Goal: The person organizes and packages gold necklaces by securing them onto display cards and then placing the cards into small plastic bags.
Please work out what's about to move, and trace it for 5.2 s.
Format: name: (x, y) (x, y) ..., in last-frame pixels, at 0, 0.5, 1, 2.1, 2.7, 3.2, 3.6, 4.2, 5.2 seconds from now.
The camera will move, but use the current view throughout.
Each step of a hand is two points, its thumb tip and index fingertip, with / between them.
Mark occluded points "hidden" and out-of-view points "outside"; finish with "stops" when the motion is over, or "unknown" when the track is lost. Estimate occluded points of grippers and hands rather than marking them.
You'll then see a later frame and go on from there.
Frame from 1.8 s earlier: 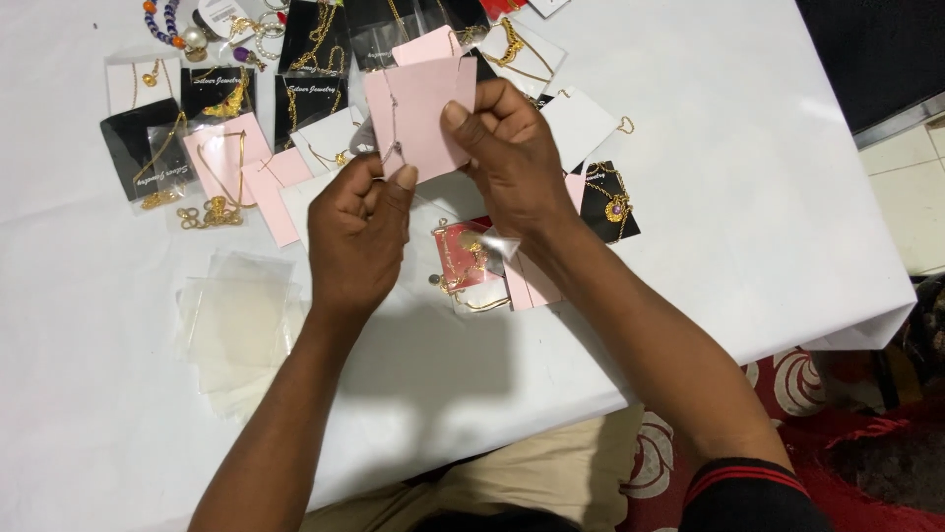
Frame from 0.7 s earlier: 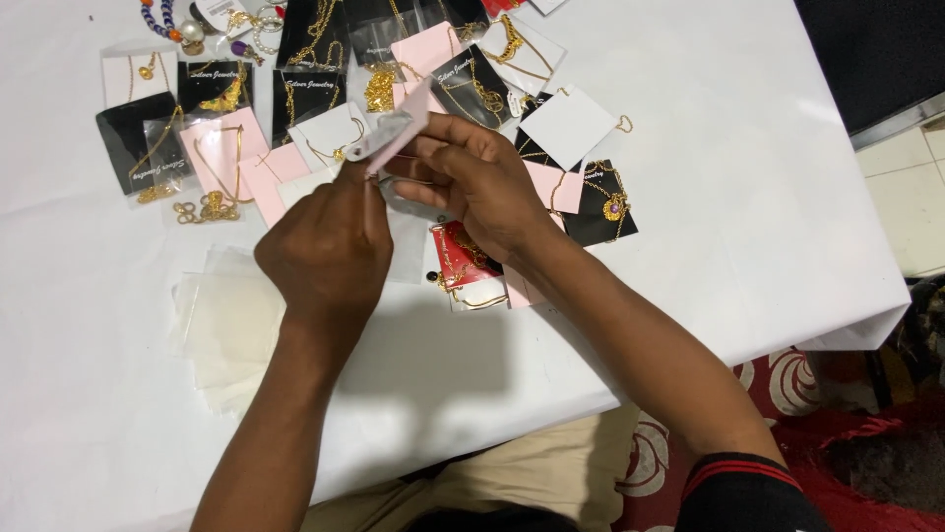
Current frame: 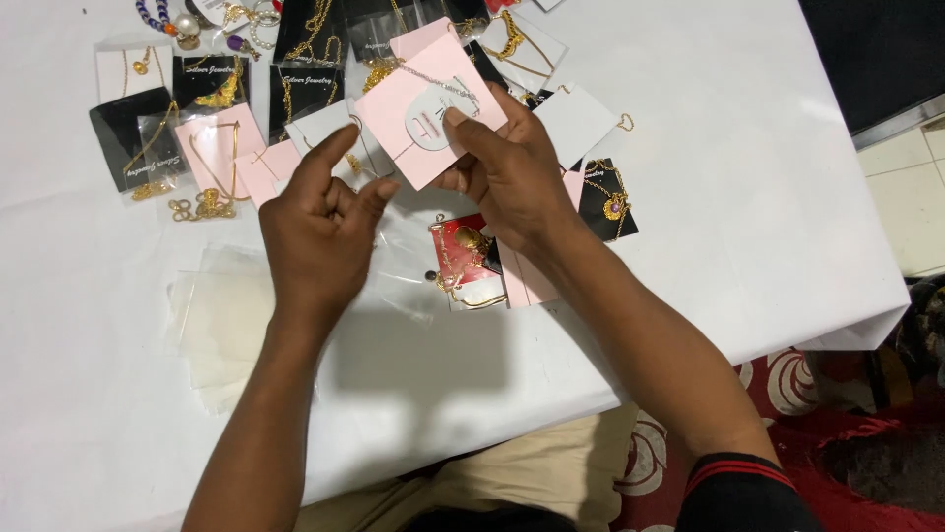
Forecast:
pink card with silver necklace: (430, 112) (421, 144) (348, 118) (426, 183) (432, 180) (428, 154) (429, 184) (443, 153) (461, 116)
small clear plastic bag: (391, 263) (392, 296) (369, 260) (382, 269) (412, 291) (398, 260) (387, 247) (373, 223) (404, 236)
left hand: (385, 179)/(352, 130) (390, 180)/(401, 150) (321, 146)/(339, 152) (395, 186)/(399, 179) (407, 189)/(419, 203) (384, 171)/(392, 197) (369, 163)/(336, 145) (370, 168)/(374, 169) (415, 205)/(412, 216)
right hand: (446, 113)/(443, 95) (432, 151)/(418, 122) (434, 181)/(422, 170) (444, 140)/(431, 119) (428, 188)/(423, 171) (429, 165)/(419, 139) (428, 196)/(421, 167) (432, 161)/(436, 131) (449, 123)/(458, 81)

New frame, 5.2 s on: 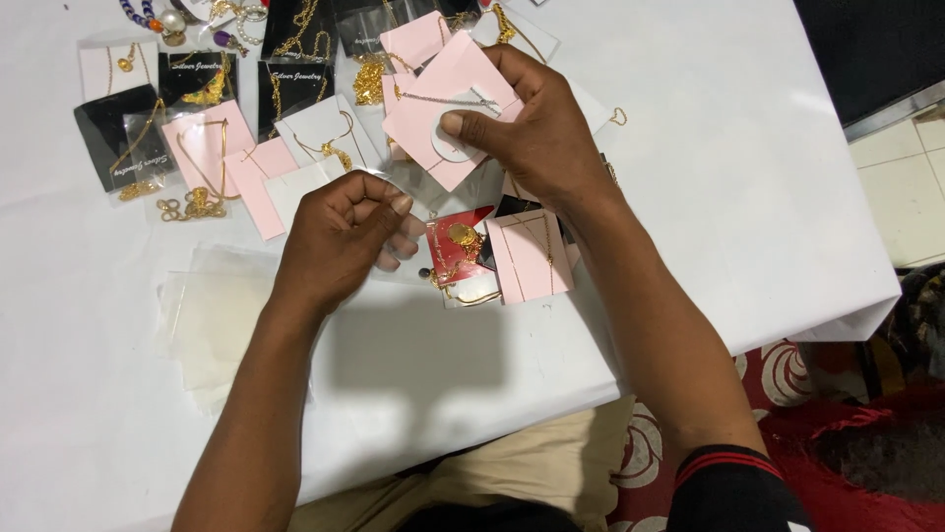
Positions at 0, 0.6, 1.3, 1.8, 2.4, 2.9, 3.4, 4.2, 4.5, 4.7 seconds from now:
pink card with silver necklace: (452, 111) (455, 112) (448, 137) (447, 157) (448, 177) (449, 175) (444, 185) (437, 198) (430, 207) (427, 213)
small clear plastic bag: (396, 233) (395, 235) (410, 245) (413, 253) (429, 265) (432, 266) (431, 272) (426, 280) (420, 287) (419, 287)
left hand: (407, 202)/(404, 213) (408, 200)/(399, 214) (398, 190)/(397, 207) (395, 184)/(401, 198) (412, 200)/(414, 168) (416, 205)/(406, 139) (412, 205)/(391, 130) (401, 203)/(396, 137) (396, 189)/(366, 140) (399, 191)/(377, 155)
right hand: (439, 119)/(448, 76) (440, 119)/(451, 80) (434, 151)/(436, 97) (437, 160)/(421, 76) (452, 185)/(412, 107) (452, 185)/(417, 106) (443, 189)/(408, 121) (428, 197)/(395, 131) (428, 209)/(392, 140) (423, 214)/(387, 147)

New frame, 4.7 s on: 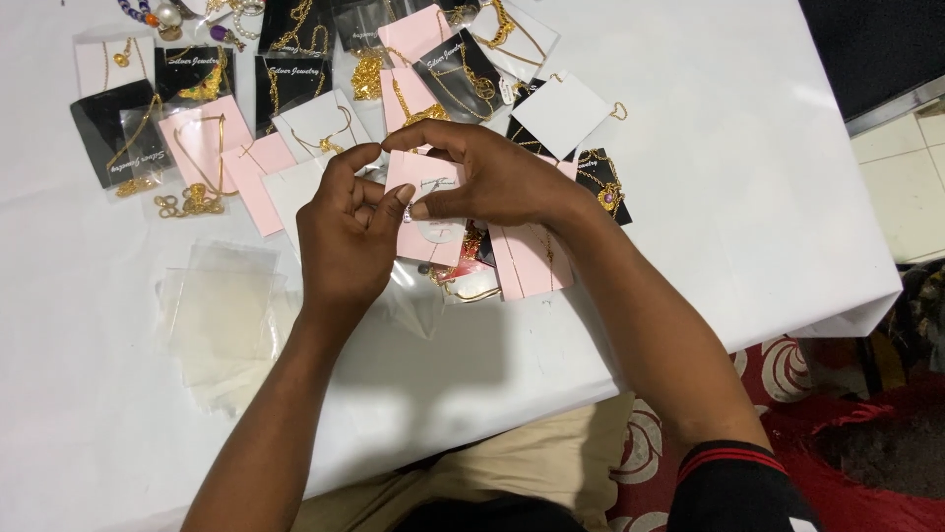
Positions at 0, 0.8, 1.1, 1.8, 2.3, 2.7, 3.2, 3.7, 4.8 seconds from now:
pink card with silver necklace: (425, 208) (433, 191) (434, 194) (435, 191) (429, 187) (421, 214) (402, 204) (413, 208) (407, 210)
small clear plastic bag: (418, 284) (427, 263) (428, 263) (432, 238) (429, 208) (421, 218) (403, 207) (413, 211) (407, 214)
left hand: (397, 187)/(376, 151) (417, 215)/(412, 192) (405, 216)/(409, 206) (406, 196)/(377, 148) (422, 209)/(424, 204) (414, 195)/(416, 191) (395, 186)/(397, 180) (402, 189)/(403, 186) (389, 179)/(406, 176)
right hand: (421, 210)/(385, 142) (431, 186)/(399, 129) (435, 189)/(396, 128) (436, 156)/(411, 136) (428, 150)/(419, 132) (432, 176)/(410, 163) (468, 149)/(465, 153) (451, 158)/(427, 135) (436, 155)/(432, 136)

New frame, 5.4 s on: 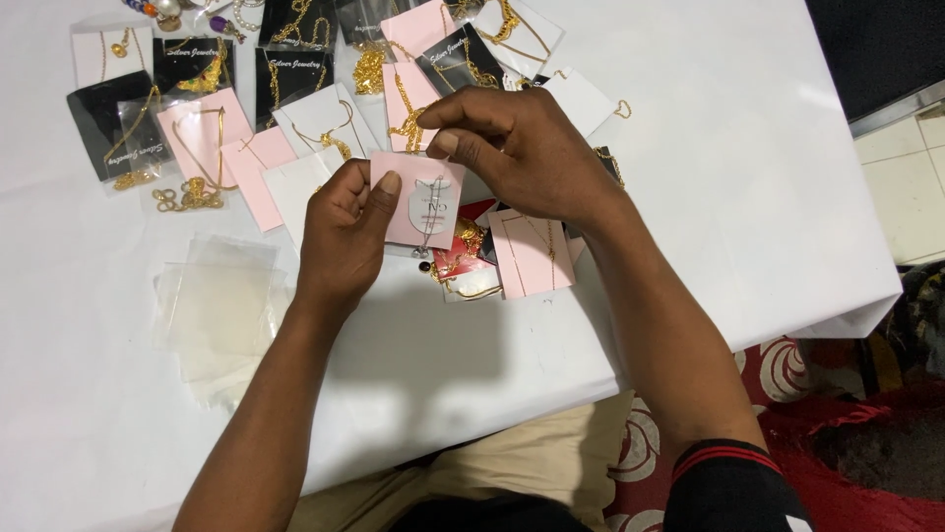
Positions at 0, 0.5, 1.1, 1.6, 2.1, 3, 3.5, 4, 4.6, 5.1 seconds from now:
pink card with silver necklace: (415, 199) (424, 178) (576, 11) (605, 16) (586, 18) stops
small clear plastic bag: (415, 204) (424, 184) (576, 15) (605, 20) (588, 23) stops
white card with gold necklace: (579, 99) (579, 99) (579, 99) (579, 99) (539, 123) hidden (415, 190) (400, 192) (340, 153) (366, 175)
left hand: (394, 175)/(408, 178) (413, 193)/(416, 170) (382, 173)/(383, 163) (340, 158)/(339, 152) (261, 171)/(252, 163) (414, 189)/(393, 124) (320, 190)/(448, 178) (347, 169)/(432, 166) (279, 155)/(372, 130) (336, 163)/(337, 115)
right hand: (439, 138)/(423, 127) (430, 144)/(424, 100) (622, 21)/outside (646, 28)/outside (569, 108)/(608, 96) (496, 141)/(524, 124) (464, 156)/(477, 138) (444, 128)/(415, 116) (451, 175)/(437, 155) (456, 170)/(454, 161)

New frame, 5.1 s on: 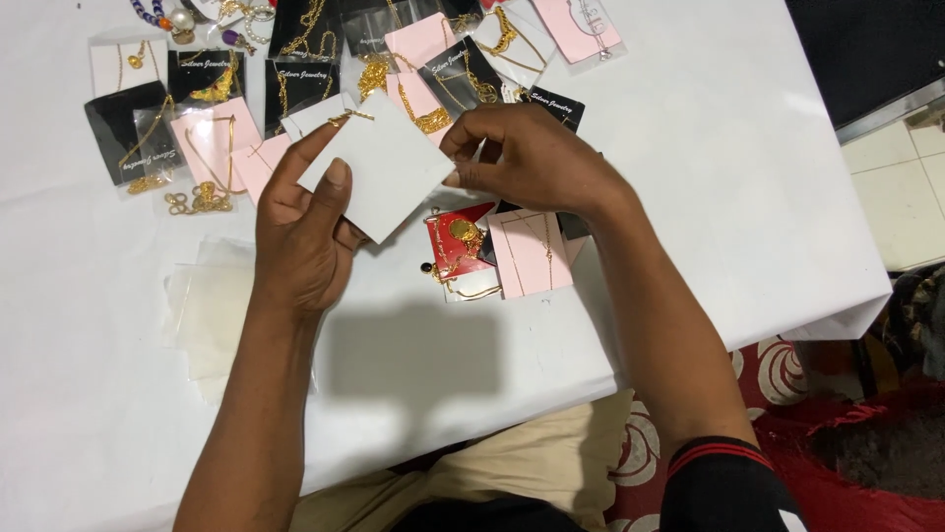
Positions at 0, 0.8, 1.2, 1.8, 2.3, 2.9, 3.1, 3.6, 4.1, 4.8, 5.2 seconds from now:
white card with gold necklace: (375, 166) (382, 172) (400, 196) (380, 186) (387, 187) (376, 184) (380, 184) (387, 187) (377, 188) (318, 151) (368, 181)
left hand: (343, 164)/(344, 120) (374, 176)/(336, 116) (376, 186)/(372, 159) (359, 176)/(348, 155) (370, 176)/(359, 175) (358, 165)/(343, 198) (365, 168)/(354, 193) (376, 176)/(366, 187) (354, 169)/(346, 174) (268, 144)/(267, 146) (318, 154)/(329, 167)
right hand: (457, 172)/(454, 164) (442, 200)/(437, 180) (420, 200)/(398, 171) (451, 134)/(462, 141) (447, 124)/(441, 126) (419, 146)/(429, 154) (431, 133)/(442, 150) (432, 136)/(426, 130) (440, 163)/(411, 125) (392, 209)/(391, 111) (361, 261)/(363, 224)

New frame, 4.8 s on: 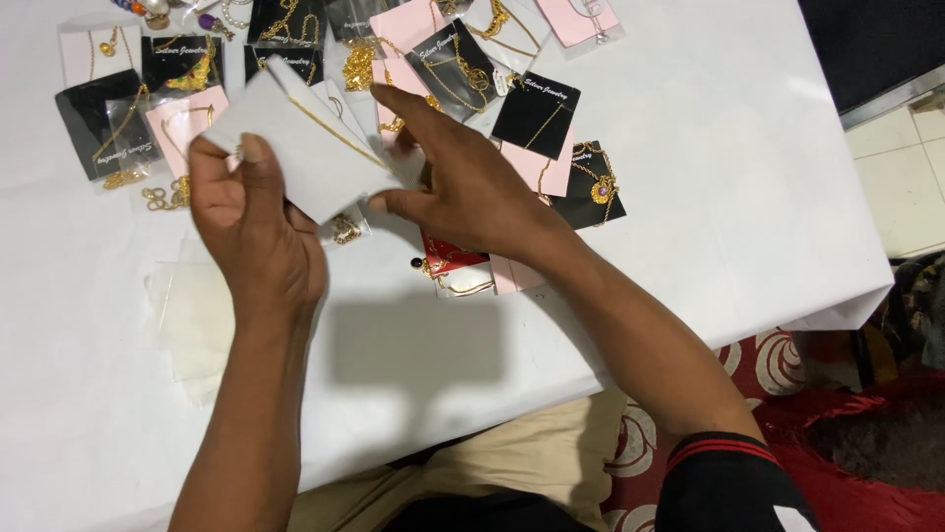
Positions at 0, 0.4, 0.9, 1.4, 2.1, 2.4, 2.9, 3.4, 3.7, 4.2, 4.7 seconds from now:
white card with gold necklace: (300, 143) (353, 174) (301, 139) (327, 137) (246, 107) (262, 107) (256, 109) (246, 107) (246, 100) (385, 250) (422, 270)
left hand: (244, 137)/(243, 139) (298, 147)/(311, 161) (247, 129)/(275, 153) (267, 137)/(311, 187) (183, 122)/(203, 122) (210, 127)/(227, 125) (204, 129)/(219, 128) (208, 133)/(207, 142) (206, 132)/(206, 140) (358, 205)/(372, 192) (410, 252)/(416, 229)
right hand: (378, 204)/(374, 101) (346, 259)/(348, 220) (352, 222)/(369, 216) (372, 171)/(384, 209) (391, 165)/(401, 180) (418, 113)/(419, 135) (410, 135)/(423, 148) (414, 154)/(417, 155) (424, 107)/(422, 92) (406, 174)/(408, 181) (400, 190)/(401, 183)

